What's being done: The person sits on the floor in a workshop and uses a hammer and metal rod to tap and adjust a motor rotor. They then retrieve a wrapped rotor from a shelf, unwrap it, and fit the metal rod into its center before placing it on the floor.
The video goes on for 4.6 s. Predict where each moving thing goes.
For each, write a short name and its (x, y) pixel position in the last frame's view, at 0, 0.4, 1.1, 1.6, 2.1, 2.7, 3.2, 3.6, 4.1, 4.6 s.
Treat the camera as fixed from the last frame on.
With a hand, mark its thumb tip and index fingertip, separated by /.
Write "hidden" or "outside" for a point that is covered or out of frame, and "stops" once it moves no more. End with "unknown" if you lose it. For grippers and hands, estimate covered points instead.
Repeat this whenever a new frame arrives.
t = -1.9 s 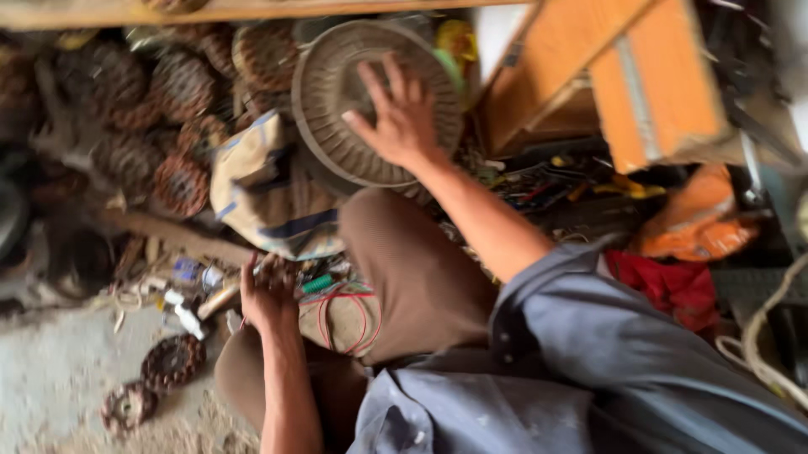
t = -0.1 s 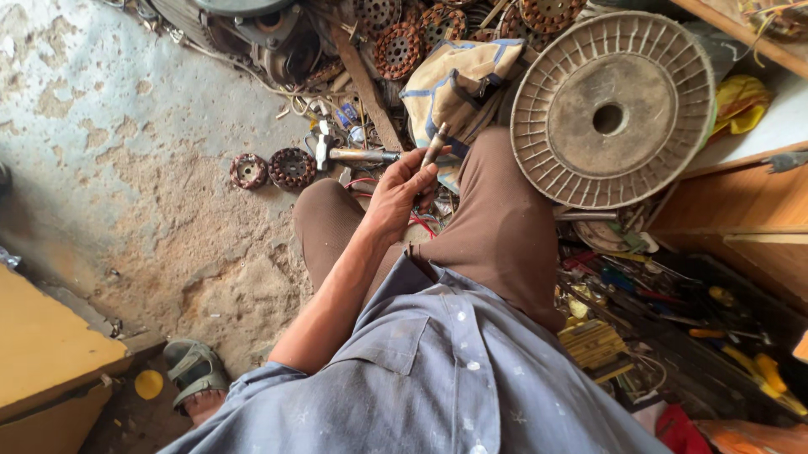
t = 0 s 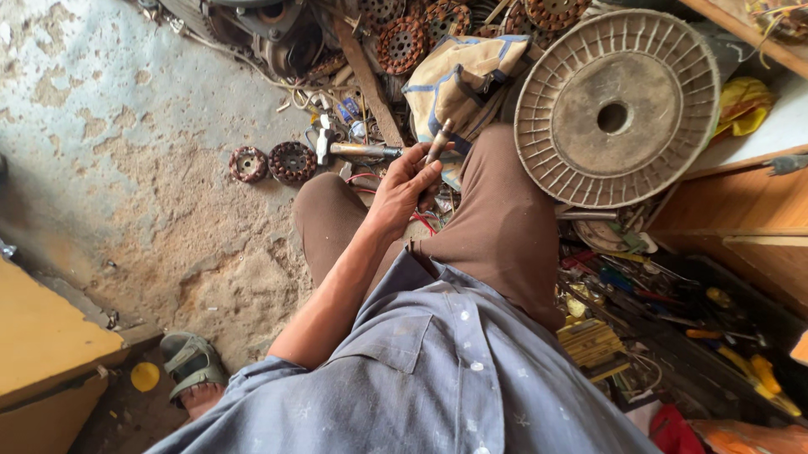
short metal rod: (434, 148) (443, 159) (427, 177) (443, 181) (443, 182) (448, 192) (432, 196) (442, 184) (432, 186) (431, 181)
long flat metal file: hidden hidden (498, 196) (511, 204) (581, 167) (534, 158) (464, 186) (542, 169) (458, 173) (501, 145)
left hand: (441, 164)/(451, 148) (449, 176)/(448, 153) (429, 187)/(434, 183) (438, 195)/(438, 198) (440, 195)/(458, 193) (437, 206)/(465, 206) (446, 201)/(454, 202) (445, 198)/(460, 201) (446, 196)/(440, 192) (442, 201)/(426, 187)
right hand: (788, 302)/(801, 299) (759, 270)/(772, 266) (531, 250)/(534, 196) (521, 234)/(522, 196) (538, 227)/(538, 195) (533, 215)/(534, 192) (509, 225)/(526, 218) (540, 209)/(539, 212) (498, 215)/(511, 206) (505, 200)/(512, 197)

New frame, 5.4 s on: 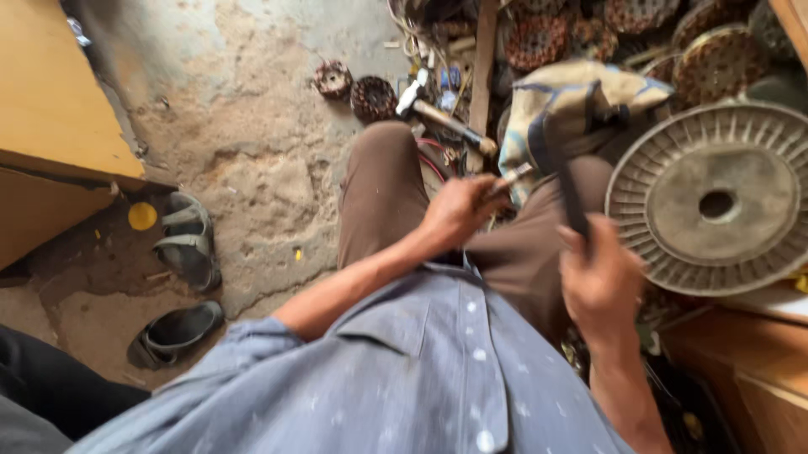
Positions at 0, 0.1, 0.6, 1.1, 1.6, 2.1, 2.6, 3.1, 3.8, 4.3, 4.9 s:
long flat metal file: (567, 187) (697, 235) (596, 161) (559, 195) (601, 172) (542, 186) (571, 184) (604, 181) (637, 189) (666, 195) (612, 167)
left hand: (513, 197)/(506, 193) (515, 196)/(508, 192) (513, 193)/(499, 188) (508, 196)/(506, 186) (507, 192)/(497, 179) (509, 203)/(510, 201) (516, 207)/(519, 210) (516, 200)/(521, 211) (517, 202)/(533, 213) (514, 209)/(521, 224) (509, 194)/(520, 221)
right hand: (571, 226)/(578, 232) (568, 225)/(574, 230) (590, 228)/(588, 231) (558, 235)/(570, 237) (579, 228)/(581, 230) (556, 233)/(568, 235) (566, 239)/(580, 244) (586, 228)/(592, 235) (579, 229)/(594, 236) (611, 233)/(621, 239) (577, 214)/(591, 214)

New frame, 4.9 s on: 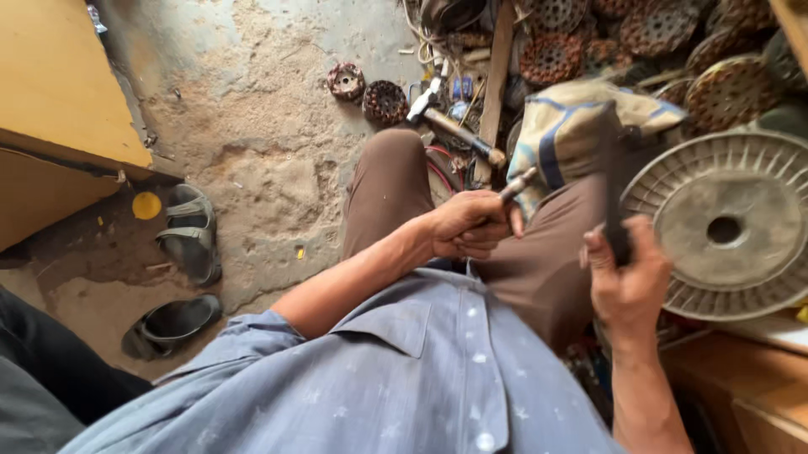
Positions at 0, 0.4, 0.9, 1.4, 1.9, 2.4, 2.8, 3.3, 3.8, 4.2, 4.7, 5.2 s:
short metal rod: (511, 190) (509, 211) (503, 196) (494, 189) (504, 178) (499, 180) (501, 183) (504, 181) (512, 183) (510, 183) (515, 192) (507, 190)
long flat metal file: (614, 183) (567, 130) (598, 118) (535, 195) (681, 184) (547, 176) (638, 189) (560, 157) (609, 177) (566, 168) (744, 227) (546, 179)
left hand: (513, 204)/(523, 230) (501, 231)/(515, 253) (513, 217)/(522, 224) (510, 205)/(518, 213) (514, 200)/(527, 204) (515, 199)/(525, 203) (512, 199)/(523, 201) (510, 202)/(523, 203) (515, 207)/(526, 210) (511, 206)/(521, 218) (528, 217)/(544, 223) (521, 226)/(538, 227)
right hand: (578, 226)/(592, 227) (537, 198)/(547, 182) (569, 191)/(565, 189) (571, 241)/(593, 253) (592, 222)/(605, 228) (571, 225)/(586, 226) (595, 218)/(601, 228) (585, 216)/(604, 219) (587, 224)/(599, 230) (589, 227)/(605, 235) (624, 233)/(631, 236) (586, 223)/(595, 226)

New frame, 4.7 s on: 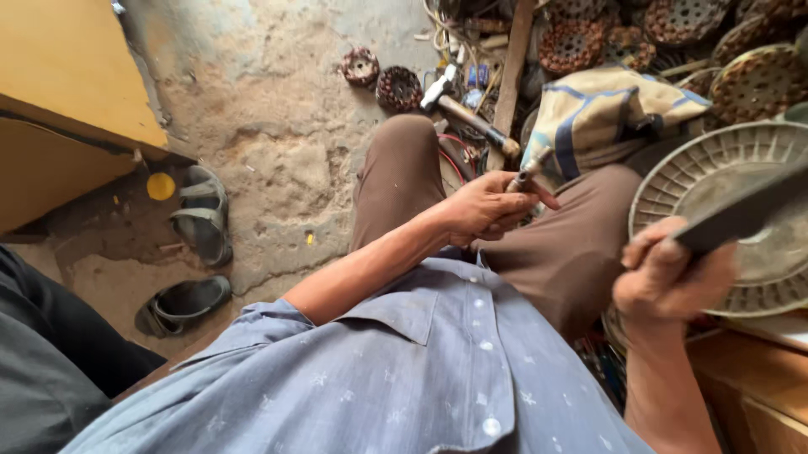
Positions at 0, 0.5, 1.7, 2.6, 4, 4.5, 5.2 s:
short metal rod: (523, 178) (515, 176) (518, 178) (515, 182) (520, 185) (518, 173) (507, 182)
long flat metal file: (745, 214) (554, 166) (574, 160) (613, 147) (676, 184) (580, 157) (550, 187)
left hand: (534, 203)/(550, 209) (527, 211)/(544, 213) (527, 203)/(530, 210) (523, 205)/(531, 216) (533, 208)/(539, 218) (528, 190)/(535, 200) (526, 197)/(520, 198)
right hand: (627, 218)/(634, 222) (590, 209)/(600, 213) (590, 220)/(611, 235) (595, 213)/(611, 233) (622, 225)/(618, 240) (598, 216)/(619, 233) (581, 229)/(599, 242)

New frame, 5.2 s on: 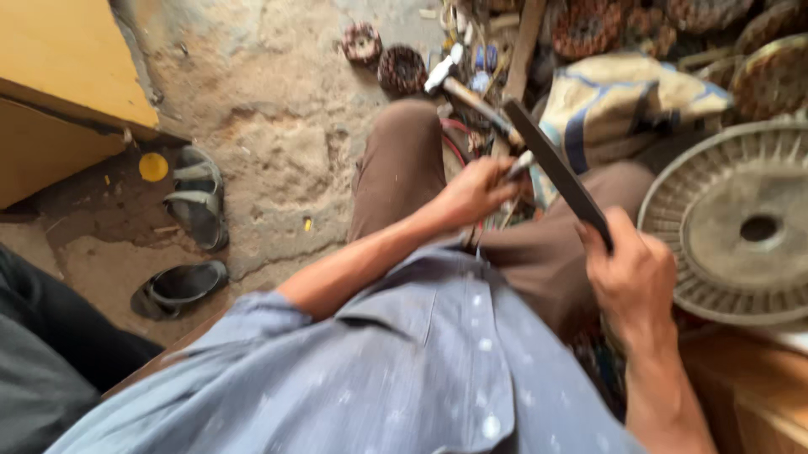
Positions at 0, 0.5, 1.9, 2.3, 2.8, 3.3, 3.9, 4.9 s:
short metal rod: (515, 169) (519, 162) (514, 162) (514, 156) (516, 156) (524, 153) (517, 157) (503, 171)
long flat metal file: (561, 175) (563, 190) (556, 181) (555, 178) (622, 164) (695, 215) (674, 167) (573, 185)
left hand: (535, 186)/(528, 186) (527, 182)/(518, 177) (528, 176)/(526, 177) (523, 171)/(532, 172) (521, 177)/(515, 167) (522, 170)/(512, 165) (514, 171)/(509, 160) (502, 184)/(496, 171)
right hand: (591, 221)/(608, 234) (591, 224)/(604, 225) (574, 231)/(589, 239) (582, 232)/(600, 242) (607, 238)/(612, 247) (610, 241)/(607, 243) (605, 244)/(607, 240) (563, 231)/(571, 227)

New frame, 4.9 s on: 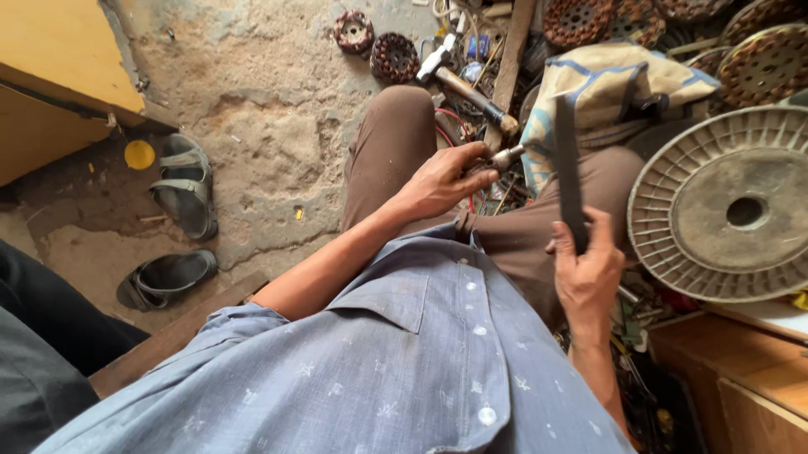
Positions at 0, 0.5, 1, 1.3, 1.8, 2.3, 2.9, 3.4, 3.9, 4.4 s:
short metal rod: (497, 160) (481, 161) (488, 158) (480, 157) (475, 158) (484, 148) (489, 150) (482, 149) (482, 145) (491, 158)
long flat metal file: (568, 174) (550, 175) (545, 181) (565, 163) (549, 167) (546, 159) (523, 159) (598, 167) (526, 159) (568, 91)
left hand: (496, 174)/(490, 160) (482, 170)/(481, 162) (482, 170)/(479, 158) (481, 173)/(481, 152) (476, 171)/(483, 144) (484, 163)/(488, 134) (484, 163)/(490, 137) (483, 164)/(490, 133) (479, 159)/(489, 126) (498, 174)/(499, 144)
right hand: (558, 221)/(566, 217) (553, 215)/(563, 208) (542, 213)/(551, 211) (548, 203)/(552, 199) (544, 202)/(550, 203) (546, 203)/(552, 201) (541, 201)/(545, 197) (565, 195)/(567, 192) (530, 190)/(540, 193) (511, 153)/(535, 136)

